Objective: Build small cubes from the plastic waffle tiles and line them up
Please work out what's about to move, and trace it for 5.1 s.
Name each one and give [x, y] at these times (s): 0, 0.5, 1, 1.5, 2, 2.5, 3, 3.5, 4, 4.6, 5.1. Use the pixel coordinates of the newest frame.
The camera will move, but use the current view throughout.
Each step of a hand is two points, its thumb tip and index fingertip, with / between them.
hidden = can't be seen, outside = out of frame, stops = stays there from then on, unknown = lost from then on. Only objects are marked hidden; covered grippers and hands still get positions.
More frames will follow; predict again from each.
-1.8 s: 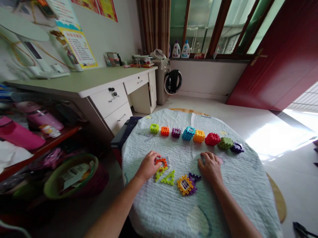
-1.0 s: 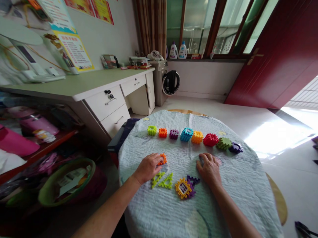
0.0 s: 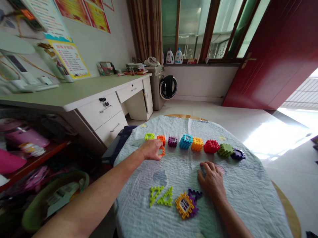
orange waffle tile: [161, 151] [162, 136] [161, 138] [160, 139] [160, 139] [160, 139] hidden hidden hidden hidden hidden
lime triangular tiles: [161, 196] [161, 196] [161, 196] [161, 196] [168, 196] [169, 200] [167, 177] [157, 187] [158, 189] [159, 190] [146, 139]
left hand: [161, 156]/[161, 150] [161, 142]/[161, 137] [164, 155]/[167, 146] [154, 194]/[158, 188] [168, 210]/[168, 200] [163, 210]/[169, 206] [163, 180]/[168, 173] [153, 186]/[158, 175] [159, 196]/[159, 183] [155, 195]/[158, 188] [146, 143]/[146, 140]

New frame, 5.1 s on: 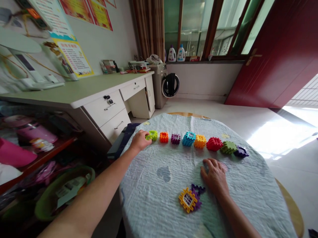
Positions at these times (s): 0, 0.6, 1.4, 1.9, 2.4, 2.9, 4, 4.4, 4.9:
lime triangular tiles: [150, 136] [154, 132] hidden hidden hidden hidden hidden hidden hidden
yellow window tile: [188, 200] [188, 200] [186, 187] [199, 180] [186, 173] [185, 173] [201, 137] stops
solid purple square tile: [197, 204] [197, 204] [197, 204] [197, 204] [197, 204] [197, 204] [197, 204] [197, 204] [199, 213]
left hand: [150, 140]/[149, 137] [154, 133]/[153, 130] [193, 193]/[194, 189] [202, 178]/[203, 175] [176, 165]/[180, 157] [171, 164]/[174, 159] [171, 164]/[174, 160] [171, 164]/[174, 161] [200, 227]/[201, 204]
right hand: [203, 166]/[203, 162] [203, 166]/[203, 162] [203, 167]/[203, 162] [204, 167]/[203, 163] [203, 167]/[203, 162] [187, 176]/[184, 164] [200, 139]/[199, 132] [203, 165]/[203, 160] [203, 167]/[203, 161]

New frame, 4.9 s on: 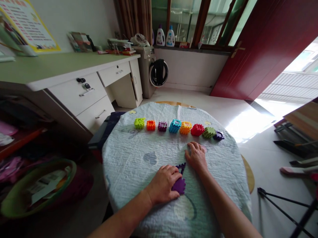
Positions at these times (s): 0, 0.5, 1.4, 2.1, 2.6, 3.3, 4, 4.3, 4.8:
solid purple square tile: [179, 186] [167, 175] [163, 124] stops
dark purple triangular tile: [181, 168] [181, 168] [181, 168] [181, 168] [182, 172] [187, 160] stops
blue frame tile: hidden hidden hidden hidden hidden hidden [176, 122] [177, 123] [191, 142]
left hand: [181, 197]/[183, 180] [167, 184]/[171, 169] [162, 127]/[164, 121] [154, 150]/[155, 146] stops
right hand: [187, 150]/[187, 145] [187, 150]/[187, 145] [187, 150]/[187, 146] [187, 151]/[186, 145] [183, 168]/[183, 166] [185, 161]/[188, 156] [179, 132]/[180, 122] [177, 127]/[175, 117] [191, 146]/[188, 138]

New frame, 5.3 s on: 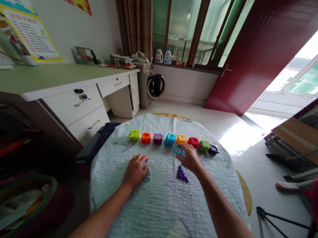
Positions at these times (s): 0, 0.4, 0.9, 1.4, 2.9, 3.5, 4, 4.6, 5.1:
dark purple triangular tile: [182, 175] [182, 175] [182, 175] [182, 175] [192, 173] [215, 145] hidden hidden hidden
blue frame tile: [179, 151] [172, 136] stops
dark purple frame tile: hidden [187, 162] [187, 161] [219, 149] [215, 146] hidden hidden hidden hidden
right hand: [178, 155]/[177, 145] [172, 140]/[170, 132] [187, 166]/[186, 159] [220, 154]/[216, 145] [190, 177]/[191, 175] [214, 147]/[215, 144] [203, 148]/[202, 146] [173, 149]/[175, 139] [171, 142]/[171, 130]

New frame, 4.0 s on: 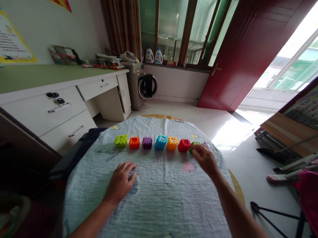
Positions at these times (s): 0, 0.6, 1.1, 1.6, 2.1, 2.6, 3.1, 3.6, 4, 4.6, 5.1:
left hand: [134, 172]/[136, 168] [134, 173]/[136, 168] [133, 174]/[136, 169] [133, 174]/[136, 168] [133, 174]/[136, 169] [133, 173]/[136, 169] [133, 173]/[136, 169] [133, 174]/[135, 170] [133, 174]/[136, 170] [132, 175]/[136, 169] [118, 134]/[118, 133]
right hand: [194, 150]/[192, 148] [163, 154]/[165, 143] [160, 146]/[160, 133] [161, 146]/[160, 139] [163, 146]/[162, 135] [178, 175]/[177, 168] [177, 174]/[177, 169] [177, 173]/[178, 168] [178, 174]/[178, 168] [176, 176]/[176, 170] [178, 183]/[177, 174]

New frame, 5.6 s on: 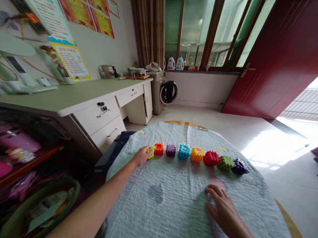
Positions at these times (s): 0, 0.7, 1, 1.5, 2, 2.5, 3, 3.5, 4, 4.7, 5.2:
lime tile stack: [150, 153] [168, 213] [168, 213] [168, 213] [168, 213] [168, 213] [168, 213] [168, 213] [168, 213] [168, 213] hidden
orange tile stack: [158, 149] [162, 149] [165, 167] [171, 188] [171, 188] [171, 188] [171, 188] [171, 188] [171, 188] [167, 203] hidden
purple tile stack: [171, 151] [171, 151] [171, 151] [174, 150] [173, 151] [172, 153] [173, 155] [159, 171] [160, 173] [163, 178] [159, 174]
blue tile stack: [184, 152] [184, 152] [184, 152] [184, 152] [184, 156] [181, 164] [171, 172] [171, 172] [171, 172] [171, 172] [166, 202]
yellow tile stack: [197, 155] [197, 155] [197, 155] [197, 155] [197, 155] [197, 155] [197, 155] [197, 155] [181, 142] [173, 165] [180, 169]
red tile stack: [211, 158] [211, 158] [211, 158] [211, 158] [211, 158] [211, 158] [196, 160] [183, 174] [183, 174] [183, 174] [187, 197]
olive green tile stack: [226, 163] [226, 163] [226, 163] [217, 165] [207, 175] stops
dark purple tile stack: [239, 167] [239, 167] [239, 167] [227, 170] [186, 202] [186, 217] stops
left hand: [154, 150]/[154, 149] [166, 147]/[165, 148] [169, 171]/[170, 166] [180, 156]/[178, 144] [183, 164]/[185, 151] [178, 165]/[177, 161] [176, 156]/[175, 151] [157, 179]/[156, 165] [158, 181]/[156, 166] [165, 188]/[163, 164] [164, 207]/[158, 171]
right hand: [207, 203]/[203, 192] [242, 172]/[242, 171] [249, 159]/[248, 160] [222, 164]/[223, 167] [187, 198]/[183, 183] [213, 165]/[211, 164] [190, 158]/[193, 155] [178, 153]/[178, 154] [177, 145]/[179, 137] [172, 169]/[170, 162] [193, 220]/[191, 176]

